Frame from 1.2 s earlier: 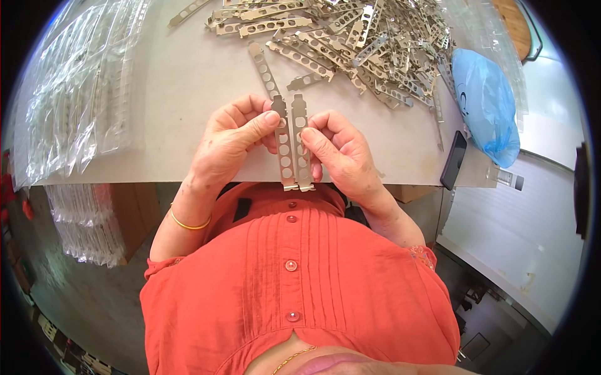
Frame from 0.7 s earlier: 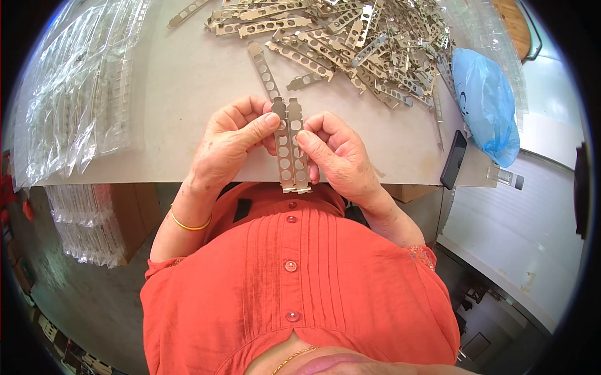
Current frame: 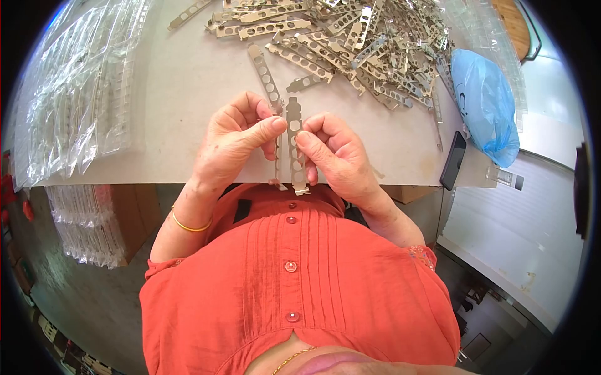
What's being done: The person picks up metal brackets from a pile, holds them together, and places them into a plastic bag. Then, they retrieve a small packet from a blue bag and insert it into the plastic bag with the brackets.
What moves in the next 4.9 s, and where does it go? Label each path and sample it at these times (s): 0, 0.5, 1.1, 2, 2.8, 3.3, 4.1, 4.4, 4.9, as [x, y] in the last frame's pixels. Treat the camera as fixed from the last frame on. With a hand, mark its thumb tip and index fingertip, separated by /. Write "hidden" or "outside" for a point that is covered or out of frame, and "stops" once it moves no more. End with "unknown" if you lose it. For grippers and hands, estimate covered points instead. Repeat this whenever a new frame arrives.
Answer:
perforated metal bracket: [279, 148] [286, 144] [285, 148] [280, 168] [293, 149] [301, 138] stops
perforated metal bracket: [297, 146] [296, 145] [292, 148] [284, 166] [295, 149] [302, 139] stops
left hand: [282, 117]/[273, 119] [284, 122]/[276, 115] [292, 130]/[282, 116] [298, 145]/[293, 133] [306, 153]/[318, 144] [305, 140]/[308, 143] stops
right hand: [303, 136]/[304, 140] [302, 136]/[302, 140] [301, 138]/[302, 141] [310, 140]/[308, 133] [321, 130]/[320, 104] [427, 108]/[428, 100] [521, 134]/[523, 132] [536, 111]/[540, 108] [506, 105]/[502, 109]

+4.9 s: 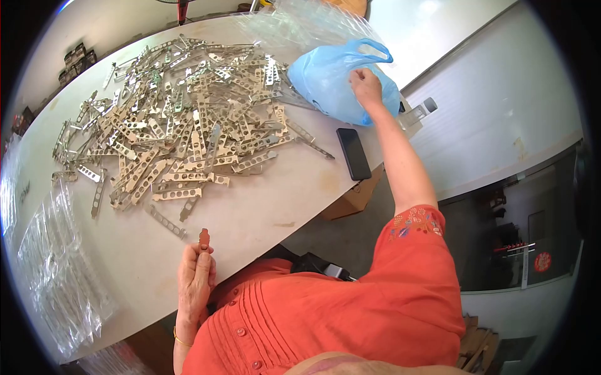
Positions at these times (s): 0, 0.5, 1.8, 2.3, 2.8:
perforated metal bracket: [204, 253] [204, 253] [178, 247] [170, 243] [176, 256]
perforated metal bracket: [205, 253] [205, 253] [179, 247] [171, 243] [177, 255]
blue plastic bag: [342, 82] [341, 84] [301, 112] stops
small clear plastic bag: hidden hidden [219, 185] [216, 208] [220, 195]
left hand: [207, 252]/[212, 252] [207, 252]/[212, 251] [187, 241]/[188, 240] [177, 237]/[181, 238] [174, 251]/[186, 249]
right hand: [353, 70]/[355, 76] [342, 70]/[340, 71] [234, 185]/[228, 188] [215, 206]/[209, 207] [218, 196]/[219, 203]

